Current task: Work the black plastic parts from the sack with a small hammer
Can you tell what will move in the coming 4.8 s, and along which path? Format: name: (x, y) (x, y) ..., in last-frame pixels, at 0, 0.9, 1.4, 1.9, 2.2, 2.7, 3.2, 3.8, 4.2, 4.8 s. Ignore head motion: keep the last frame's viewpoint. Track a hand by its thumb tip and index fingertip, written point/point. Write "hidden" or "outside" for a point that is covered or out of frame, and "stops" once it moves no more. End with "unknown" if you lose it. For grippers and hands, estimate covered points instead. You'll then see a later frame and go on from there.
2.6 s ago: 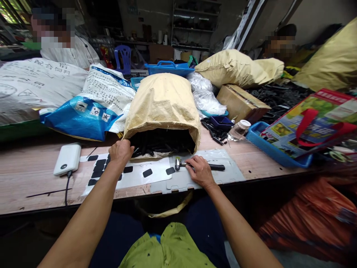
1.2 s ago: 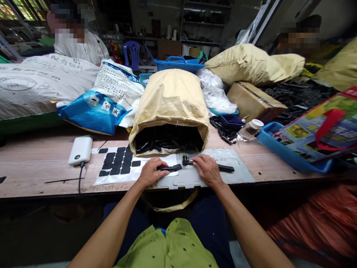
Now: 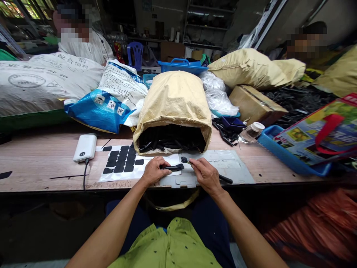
slim black plastic part: hidden hidden hidden (146, 144) (164, 166) (155, 158) stops
slim black plastic part: hidden hidden hidden hidden hidden hidden (155, 145) (161, 157) (167, 167) (168, 170)
left hand: (170, 171)/(170, 167) (166, 199)/(168, 196) (163, 169)/(164, 170) (147, 147)/(144, 146) (162, 168)/(162, 165) (155, 138)/(154, 136) (157, 138)/(152, 139) (160, 152)/(156, 152) (166, 164)/(161, 166) (167, 165)/(162, 169)

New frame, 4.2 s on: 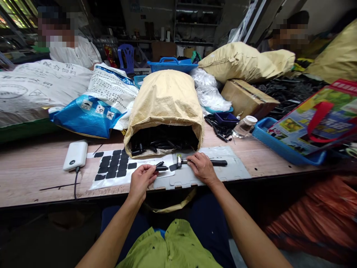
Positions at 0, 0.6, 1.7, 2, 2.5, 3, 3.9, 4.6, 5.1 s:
small hammer with black handle: (202, 162) (202, 162) (202, 162) (202, 162) (202, 163) (201, 162) (188, 178) (202, 167) (202, 163)
slim black plastic part: (160, 169) (161, 171) (162, 171) (161, 169) (163, 170) (164, 169) (160, 169) (164, 169) (166, 177)
left hand: (158, 165)/(154, 168) (159, 167)/(155, 170) (159, 168)/(157, 170) (157, 168)/(158, 167) (163, 171)/(165, 167) (164, 170)/(164, 166) (165, 170)/(164, 167) (165, 171)/(164, 167) (168, 182)/(169, 178)
right hand: (189, 162)/(187, 160) (189, 162)/(187, 160) (189, 162)/(187, 160) (189, 162)/(187, 160) (188, 162)/(187, 160) (189, 162)/(187, 160) (175, 172)/(167, 166) (189, 161)/(184, 157) (190, 161)/(187, 158)

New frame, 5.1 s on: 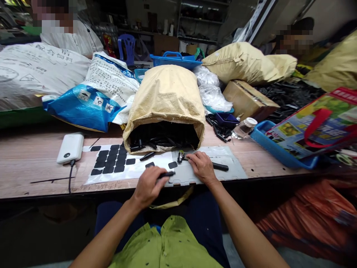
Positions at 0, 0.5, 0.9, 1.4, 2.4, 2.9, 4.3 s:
small hammer with black handle: (202, 162) (203, 163) (203, 162) (204, 163) (190, 177) (191, 177) (195, 173)
slim black plastic part: (148, 156) (148, 156) (148, 156) (148, 156) (161, 167) stops
right hand: (190, 159)/(187, 156) (190, 159)/(187, 156) (190, 159)/(187, 156) (190, 159)/(187, 156) (179, 168)/(173, 162) (180, 170)/(172, 162) (183, 167)/(177, 158)

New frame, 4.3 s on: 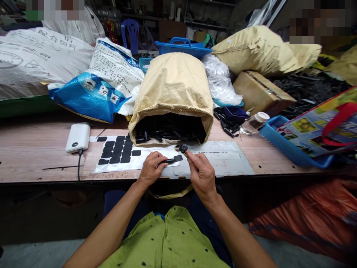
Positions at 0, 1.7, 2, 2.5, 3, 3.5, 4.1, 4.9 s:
small hammer with black handle: (201, 167) (208, 164) (208, 164) (208, 164) (208, 164) (206, 166) (195, 173) (210, 159)
slim black plastic part: hidden hidden hidden (145, 135) (169, 162) (168, 161) (165, 161) (169, 161)
left hand: (166, 162)/(169, 160) (160, 187)/(162, 180) (165, 192)/(168, 190) (149, 135)/(143, 137) (167, 163)/(166, 160) stops
right hand: (189, 160)/(183, 152) (194, 156)/(191, 151) (194, 156)/(191, 151) (194, 156)/(191, 151) (194, 156)/(191, 151) (194, 156)/(189, 149) (182, 165)/(174, 158) (197, 153)/(192, 150)

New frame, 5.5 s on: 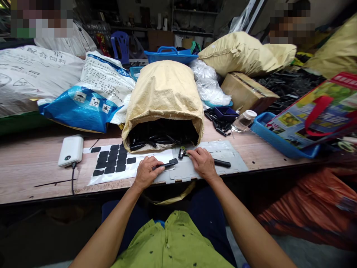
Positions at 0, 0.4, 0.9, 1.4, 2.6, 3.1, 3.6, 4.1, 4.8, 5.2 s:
small hammer with black handle: (205, 159) (204, 160) (205, 159) (205, 159) (205, 159) (205, 159) (188, 175) (195, 173) (202, 158) (203, 159)
slim black plastic part: (165, 165) (166, 164) (172, 197) hidden hidden hidden hidden hidden hidden hidden
slim black plastic part: hidden hidden hidden hidden (163, 167) (164, 164) (159, 164) (164, 164) (164, 166) (174, 196)
left hand: (163, 166)/(164, 165) (163, 164)/(164, 164) (168, 198)/(170, 196) (160, 196)/(164, 190) (161, 168)/(158, 165) (164, 167)/(162, 163) (164, 167)/(163, 164) (164, 167)/(163, 163) (163, 167)/(161, 164) (170, 197)/(171, 195)
right hand: (191, 155)/(188, 152) (191, 155)/(187, 152) (191, 155)/(188, 151) (191, 155)/(188, 151) (191, 155)/(188, 152) (191, 154)/(188, 151) (175, 168)/(166, 161) (182, 166)/(174, 159) (189, 157)/(185, 153) (188, 157)/(185, 154)

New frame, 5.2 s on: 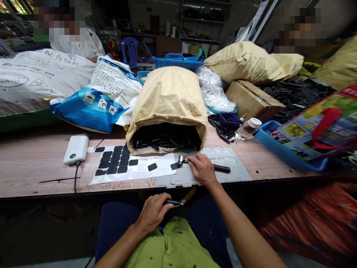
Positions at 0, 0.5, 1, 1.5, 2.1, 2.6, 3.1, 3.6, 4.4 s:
small hammer with black handle: (204, 165) (204, 165) (204, 165) (204, 165) (205, 165) (205, 166) (205, 166) (206, 165) (194, 176)
slim black plastic part: hidden hidden hidden (150, 149) (162, 166) (166, 165) stops
left hand: (169, 203)/(170, 201) (157, 203)/(161, 196) (156, 152)/(151, 149) (152, 152)/(149, 150) (160, 172)/(163, 165) (165, 167)/(166, 165) (165, 169)/(167, 161) (167, 169)/(165, 166) (168, 170)/(167, 166)
right hand: (190, 162)/(187, 159) (190, 162)/(187, 158) (190, 162)/(187, 158) (190, 162)/(187, 158) (191, 162)/(188, 159) (191, 162)/(188, 159) (191, 162)/(188, 159) (192, 160)/(188, 157) (180, 170)/(172, 163)

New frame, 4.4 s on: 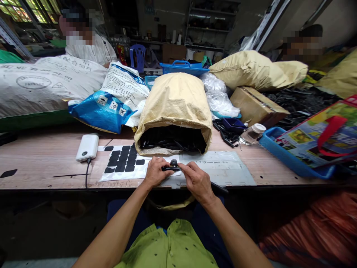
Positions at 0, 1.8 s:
small hammer with black handle: (199, 178) (207, 167)
left hand: (173, 171)/(172, 167) (167, 203)/(168, 202)
right hand: (185, 171)/(178, 164) (193, 164)/(190, 160)

